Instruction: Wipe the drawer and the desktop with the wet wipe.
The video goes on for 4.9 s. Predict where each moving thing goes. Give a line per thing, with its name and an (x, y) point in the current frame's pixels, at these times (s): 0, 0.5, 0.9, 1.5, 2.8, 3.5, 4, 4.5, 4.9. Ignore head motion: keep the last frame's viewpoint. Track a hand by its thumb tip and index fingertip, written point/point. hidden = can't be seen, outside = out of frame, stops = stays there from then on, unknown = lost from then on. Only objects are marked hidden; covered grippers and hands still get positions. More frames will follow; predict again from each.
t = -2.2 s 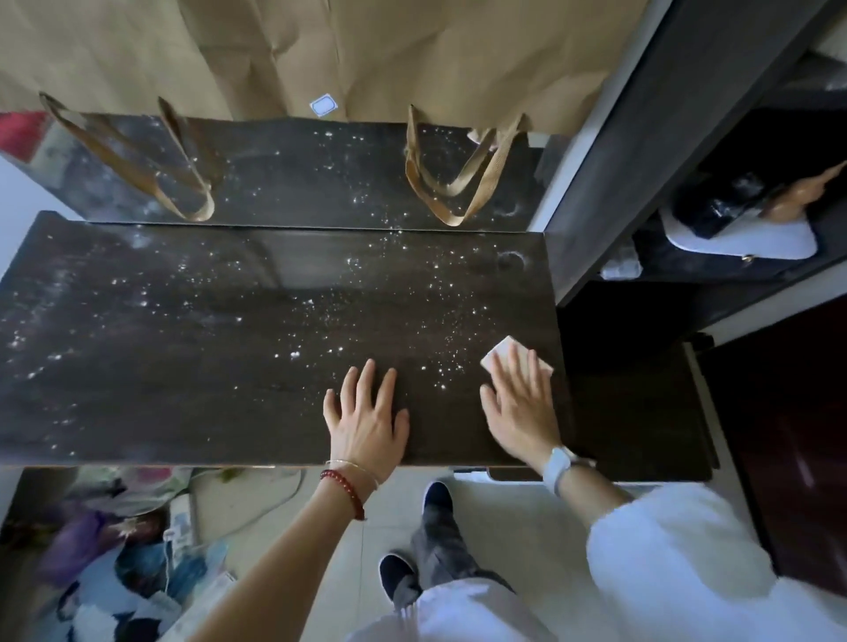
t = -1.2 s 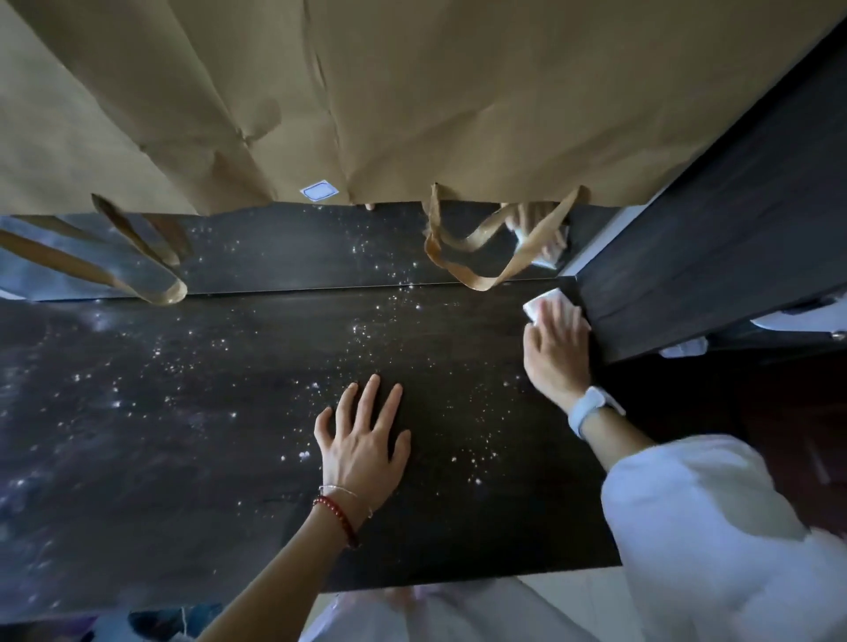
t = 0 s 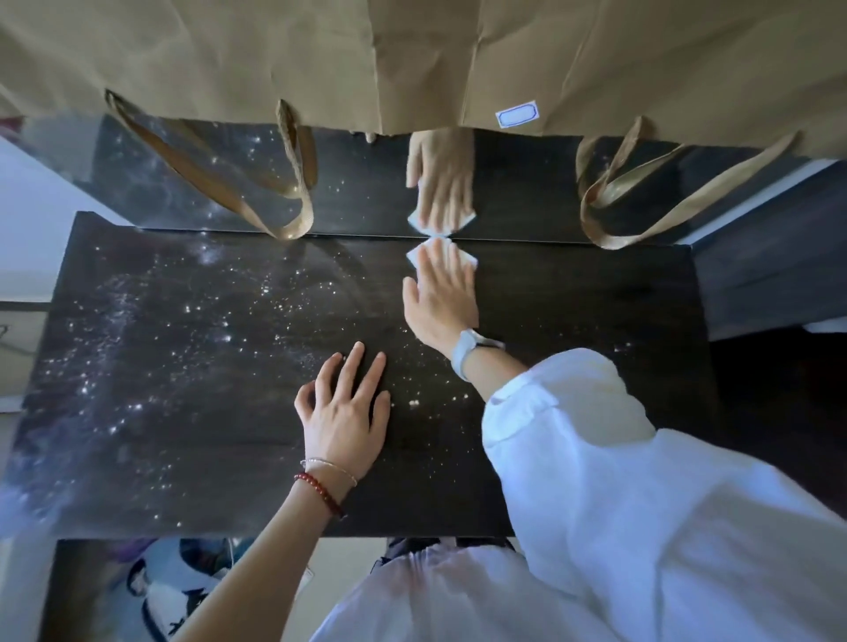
white wet wipe: (441, 258) (669, 347) (541, 345) (624, 399) (598, 468) (418, 392) (484, 380) (506, 308) (430, 307)
left hand: (381, 391)/(377, 359) (392, 387)/(380, 354) (384, 383)/(379, 353) (389, 389)/(381, 353) (349, 489)/(332, 445) (215, 474)/(218, 432) (212, 434)/(221, 391) (255, 389)/(248, 348) (255, 389)/(249, 351)
right hand: (416, 280)/(415, 265) (636, 338)/(645, 335) (526, 370)/(517, 344) (602, 417)/(607, 392) (554, 484)/(576, 450) (379, 419)/(403, 380) (442, 375)/(474, 353) (465, 310)/(493, 292) (408, 339)/(416, 309)

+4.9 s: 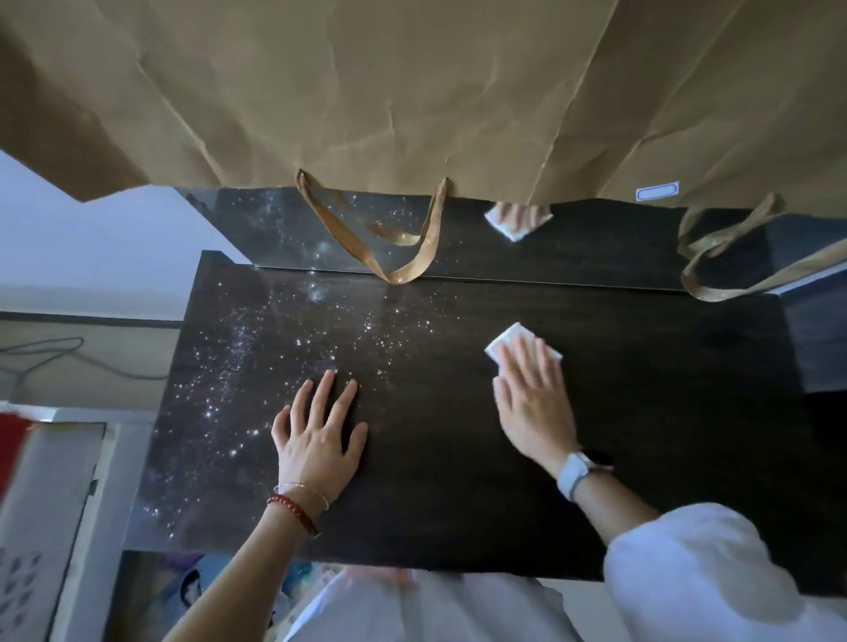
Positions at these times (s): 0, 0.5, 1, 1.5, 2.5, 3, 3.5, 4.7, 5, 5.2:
white wet wipe: (521, 348) (378, 398) (308, 381) (292, 321) (288, 293) (209, 279) (234, 295) (195, 477) (276, 424) (268, 411)
left hand: (363, 421)/(350, 384) (283, 409)/(288, 392) (230, 421)/(222, 385) (224, 419)/(224, 387) (163, 427)/(152, 398) (157, 430)/(146, 396) (134, 442)/(153, 423) (136, 504)/(149, 477) (137, 507)/(155, 487) (139, 509)/(140, 483)
right hand: (501, 379)/(505, 348) (368, 433)/(361, 399) (288, 423)/(287, 391) (265, 353)/(271, 327) (258, 309)/(276, 290) (176, 306)/(194, 293) (217, 318)/(233, 302) (189, 528)/(184, 486) (276, 462)/(265, 430) (258, 453)/(258, 416)

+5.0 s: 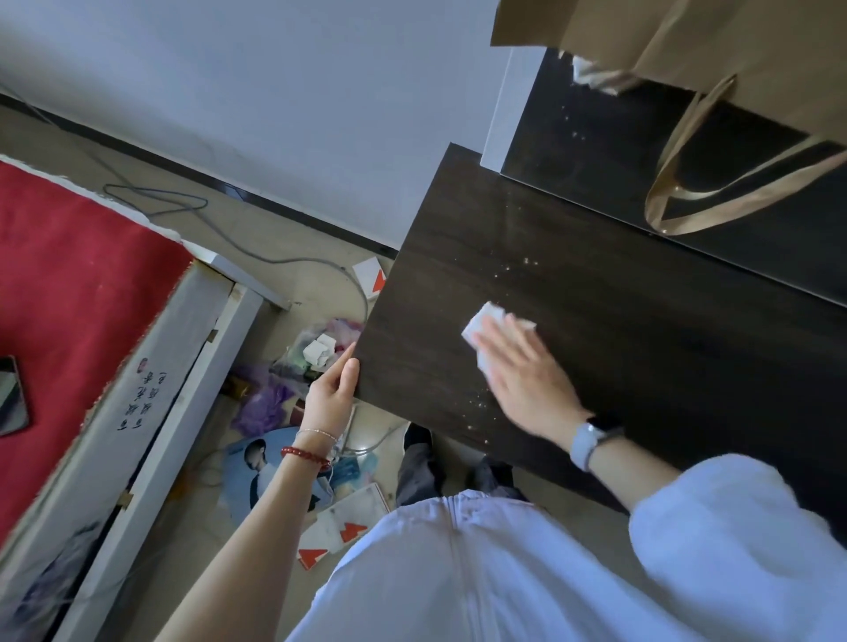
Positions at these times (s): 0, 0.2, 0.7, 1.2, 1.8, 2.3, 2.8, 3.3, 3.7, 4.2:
white wet wipe: (495, 330) (491, 316) (497, 364) (541, 304) (539, 271) (489, 323) (527, 344) (547, 346) (536, 333) (505, 236)
left hand: (353, 359)/(357, 348) (357, 361)/(351, 340) (399, 366)/(374, 331) (395, 364)/(375, 327) (398, 365)/(378, 331) (448, 320)/(436, 285) (502, 316)/(491, 331) (505, 327)/(495, 322) (552, 378)/(553, 343) (538, 260)/(535, 225)
right hand: (490, 364)/(476, 332) (477, 350)/(473, 318) (497, 402)/(477, 370) (538, 339)/(522, 307) (528, 300)/(520, 268) (509, 310)/(502, 302) (564, 320)/(558, 316) (617, 325)/(606, 321) (612, 366)/(621, 330) (627, 369)/(644, 343)

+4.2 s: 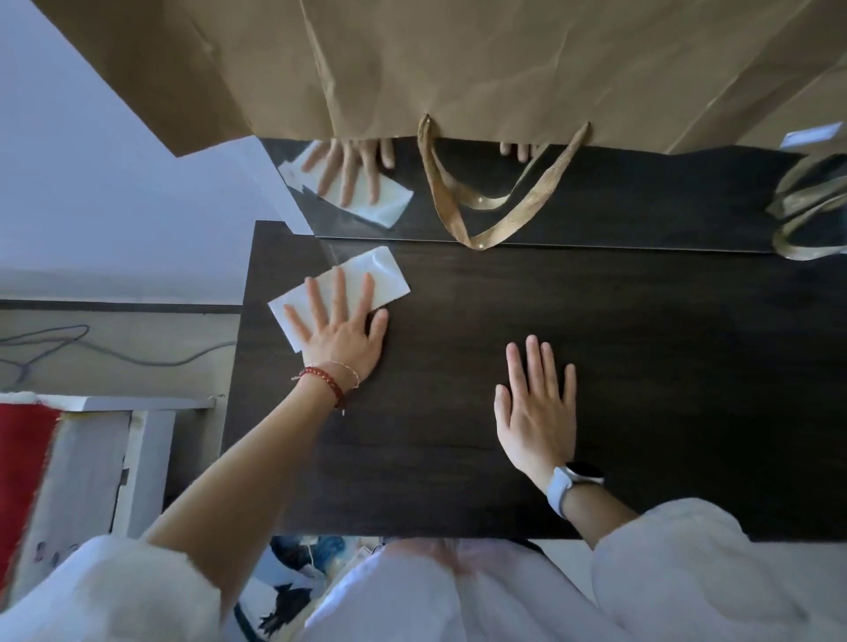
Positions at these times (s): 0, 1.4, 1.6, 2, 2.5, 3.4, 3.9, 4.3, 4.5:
white wet wipe: (339, 297) (274, 392) (274, 478) (466, 498) (456, 396) (262, 456) (455, 532) (749, 562) outside
left hand: (380, 309)/(367, 273) (311, 423)/(302, 369) (323, 510)/(300, 449) (513, 544)/(499, 473) (500, 414)/(488, 373) (290, 461)/(282, 421) (432, 535)/(448, 520) (726, 540)/(753, 551) outside
right hand: (502, 385)/(514, 349) (502, 390)/(516, 350) (498, 414)/(507, 374) (600, 492)/(605, 450) (637, 489)/(632, 450) (552, 501)/(557, 455) (552, 509)/(538, 474) (768, 552)/(779, 555) outside

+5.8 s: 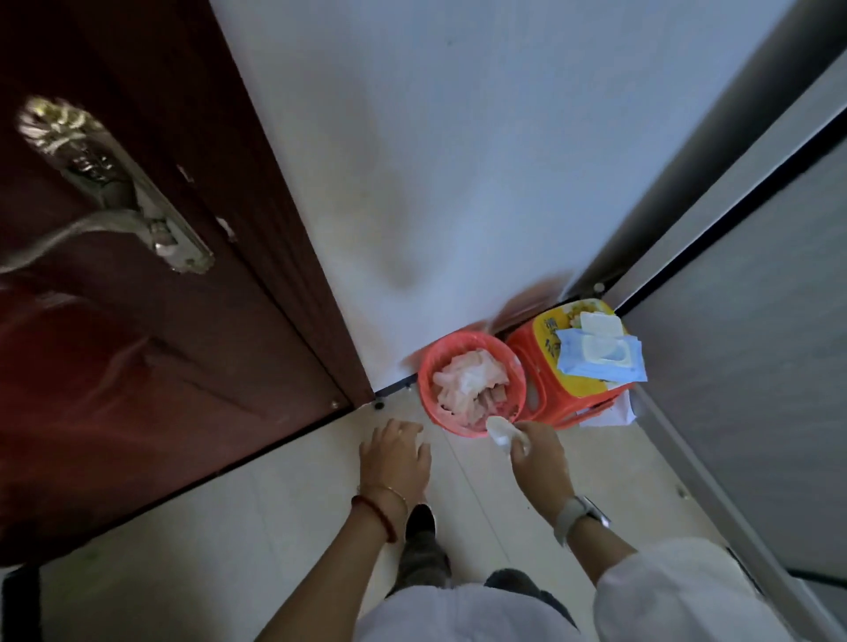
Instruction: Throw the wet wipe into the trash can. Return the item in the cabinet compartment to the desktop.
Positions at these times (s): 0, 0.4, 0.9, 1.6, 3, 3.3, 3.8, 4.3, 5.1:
white wet wipe: (506, 433) (470, 353) hidden hidden hidden hidden hidden hidden hidden
left hand: (423, 438)/(421, 422) (423, 380)/(417, 356) (332, 418)/(314, 412) unknown
right hand: (513, 436)/(511, 440) (477, 369)/(485, 362) (375, 378)/(369, 385) unknown

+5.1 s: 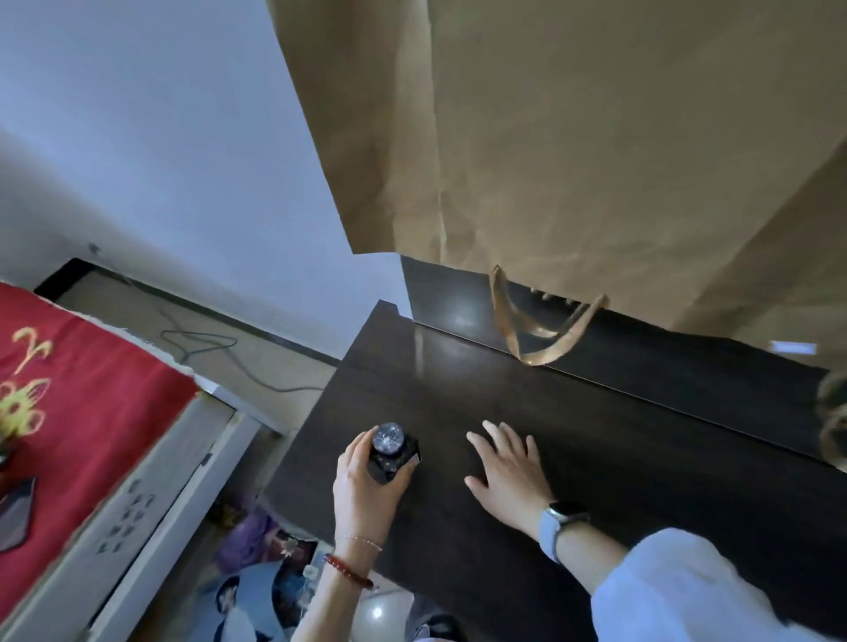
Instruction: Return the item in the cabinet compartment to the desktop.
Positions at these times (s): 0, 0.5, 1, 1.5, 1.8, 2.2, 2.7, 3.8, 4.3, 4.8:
black ink bottle: (390, 450) (388, 342) (396, 334) stops
left hand: (416, 460)/(382, 428) (400, 357)/(385, 323) (392, 351)/(393, 301) (489, 479)/(491, 458) (835, 635)/(837, 589) outside outside outside outside outside
right hand: (466, 469)/(470, 423) (431, 456)/(439, 403) (432, 455)/(440, 403) (558, 503)/(557, 485) outside outside outside outside outside outside

